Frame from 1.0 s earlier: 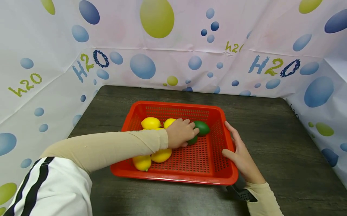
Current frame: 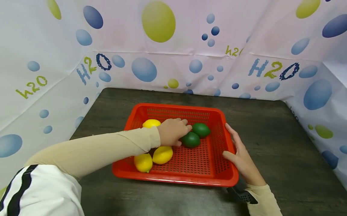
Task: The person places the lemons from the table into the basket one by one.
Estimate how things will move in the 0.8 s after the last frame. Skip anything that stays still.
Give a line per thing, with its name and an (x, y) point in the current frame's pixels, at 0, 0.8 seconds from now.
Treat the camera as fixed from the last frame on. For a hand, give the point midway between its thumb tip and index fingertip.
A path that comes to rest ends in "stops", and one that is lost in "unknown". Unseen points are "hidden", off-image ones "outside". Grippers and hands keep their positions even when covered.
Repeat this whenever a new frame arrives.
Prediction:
left hand: (186, 138) (139, 123)

